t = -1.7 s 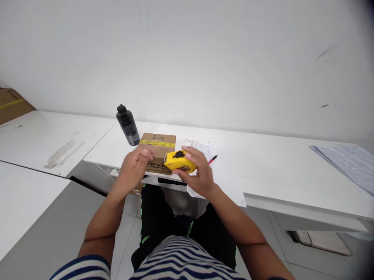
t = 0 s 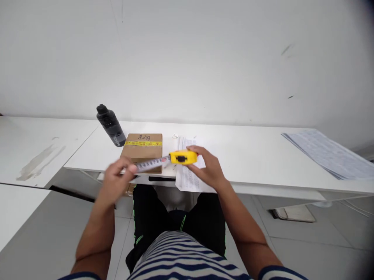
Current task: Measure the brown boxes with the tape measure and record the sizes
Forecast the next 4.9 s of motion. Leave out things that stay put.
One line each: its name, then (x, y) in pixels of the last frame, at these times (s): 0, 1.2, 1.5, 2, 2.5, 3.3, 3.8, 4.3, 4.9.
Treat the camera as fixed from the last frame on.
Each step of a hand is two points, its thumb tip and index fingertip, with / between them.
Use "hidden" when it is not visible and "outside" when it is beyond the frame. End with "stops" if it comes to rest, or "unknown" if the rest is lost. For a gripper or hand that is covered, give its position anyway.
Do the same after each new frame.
yellow tape measure: (183, 158) (184, 160) (187, 161) (187, 161) (187, 161) (187, 161) (187, 161) (190, 163) (174, 175)
red and black pen: hidden (218, 162) (217, 160) (217, 160) (217, 160) (218, 160) (219, 160) (192, 156) (192, 156)
left hand: (137, 164)/(131, 172) (186, 158)/(185, 157) (189, 160)/(186, 159) (190, 161)/(187, 159) (189, 161)/(187, 158) (190, 161)/(188, 158) (190, 161)/(187, 159) (194, 167)/(188, 162) (157, 175)/(163, 170)
right hand: (184, 165)/(187, 151) (206, 154)/(202, 163) (202, 158)/(210, 166) (202, 160)/(211, 167) (202, 159)/(209, 168) (204, 159)/(210, 167) (206, 158)/(209, 167) (203, 157)/(206, 149) (170, 187)/(177, 168)

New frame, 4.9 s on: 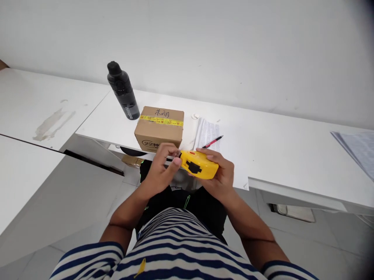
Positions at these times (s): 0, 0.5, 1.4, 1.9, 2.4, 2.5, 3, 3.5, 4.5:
yellow tape measure: (198, 165) (216, 140) (189, 139) (148, 145) (147, 147) (147, 146) (148, 147) (167, 139) (189, 142)
left hand: (178, 163)/(182, 156) (129, 123)/(126, 132) (137, 103)/(131, 111) (167, 105)/(165, 108) (170, 110)/(163, 112) (169, 110)/(163, 112) (171, 110)/(163, 112) (176, 102)/(168, 102) (174, 123)/(173, 112)
right hand: (189, 176)/(204, 158) (210, 148)/(221, 126) (178, 146)/(188, 131) (134, 152)/(150, 135) (134, 158)/(147, 134) (134, 159)/(147, 134) (136, 157)/(148, 133) (161, 148)/(169, 128) (179, 150)/(197, 135)

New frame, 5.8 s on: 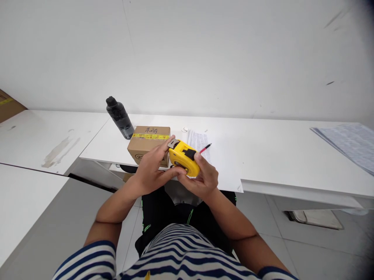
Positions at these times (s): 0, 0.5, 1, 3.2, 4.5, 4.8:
yellow tape measure: (184, 159) (193, 164) (193, 165) (192, 163) (200, 169) (198, 165)
left hand: (184, 175)/(177, 134) (191, 185)/(190, 140) (192, 183)/(193, 143) (189, 182)/(187, 143) (191, 197)/(194, 146) (192, 189)/(193, 143)
right hand: (180, 169)/(202, 157) (177, 175)/(208, 171) (175, 175)/(192, 163) (179, 172)/(190, 152) (186, 206)/(212, 161) (188, 189)/(212, 157)

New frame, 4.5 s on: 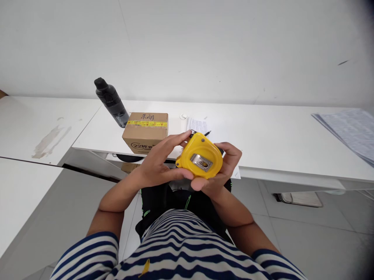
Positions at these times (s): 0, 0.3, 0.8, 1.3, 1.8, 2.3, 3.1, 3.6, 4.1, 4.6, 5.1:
brown cardboard box with yellow tape: (146, 131) (146, 131) (146, 132) (163, 129) (168, 127) stops
yellow tape measure: (200, 156) (198, 153) (184, 145) (191, 131) (179, 142) (204, 118) (199, 115) (216, 156) (199, 162) (197, 156) (198, 158)
red and black pen: (207, 134) (207, 134) (207, 134) (207, 134) (207, 134) (207, 134) (207, 134) (207, 134) (204, 135) (233, 140) (229, 140)
left hand: (190, 186)/(194, 131) (191, 178)/(193, 128) (170, 153)/(166, 121) (158, 135)/(145, 117) (152, 131)/(161, 139) (131, 113)/(128, 124) (153, 116)/(146, 128) (206, 177)/(202, 142) (206, 171)/(197, 161) (205, 165)/(196, 158) (206, 167)/(196, 160)
right hand: (185, 196)/(214, 148) (187, 179)/(213, 143) (180, 150)/(194, 137) (187, 140)/(198, 120) (174, 157)/(186, 134) (205, 128)/(208, 106) (195, 125)/(199, 102) (203, 164)/(220, 148) (212, 137)/(206, 131) (218, 136)/(214, 144) (210, 142)/(222, 151)

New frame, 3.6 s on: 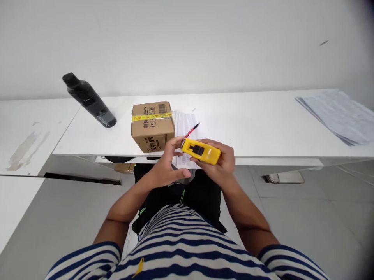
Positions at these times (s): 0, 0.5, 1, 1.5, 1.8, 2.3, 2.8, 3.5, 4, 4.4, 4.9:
yellow tape measure: (201, 152) (188, 157) (186, 151) (187, 153) (187, 152) (187, 153) (187, 153) (188, 154) (177, 167) (174, 156) (191, 103)
red and black pen: (191, 131) (189, 130) (215, 137) (215, 138) (216, 137) (216, 137) (217, 136) (218, 136) (182, 138) stops
left hand: (191, 177)/(187, 139) (195, 166)/(186, 157) (194, 159)/(186, 153) (195, 161)/(186, 155) (194, 161)/(185, 154) (194, 161)/(186, 155) (194, 161)/(186, 154) (196, 163)/(187, 156) (188, 189)/(178, 157) (164, 164)/(162, 143) (121, 115)/(114, 118)
right hand: (190, 161)/(205, 143) (200, 130)/(194, 124) (205, 129)/(201, 138) (198, 135)/(210, 143) (200, 135)/(210, 144) (200, 135)/(208, 144) (201, 135)/(211, 143) (202, 136)/(207, 145) (199, 136)/(197, 124) (172, 165)/(172, 147) (191, 116)/(191, 101)

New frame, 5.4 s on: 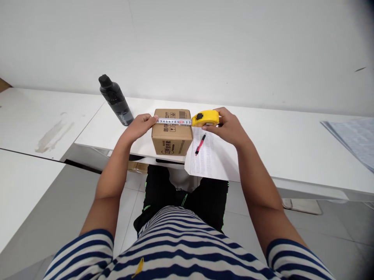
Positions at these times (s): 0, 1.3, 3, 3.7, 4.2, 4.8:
brown cardboard box with yellow tape: (172, 131) (172, 132) (167, 139) (171, 143) (167, 137) (162, 131)
yellow tape measure: (206, 118) (211, 124) (193, 131) (195, 139) (195, 135) (195, 131)
left hand: (159, 117)/(149, 127) (194, 131)/(188, 121) (151, 140)/(147, 129) (152, 144)/(149, 133) unknown
right hand: (204, 128)/(209, 117) (201, 133)/(227, 110) (187, 141)/(193, 115) (182, 141)/(181, 126) unknown

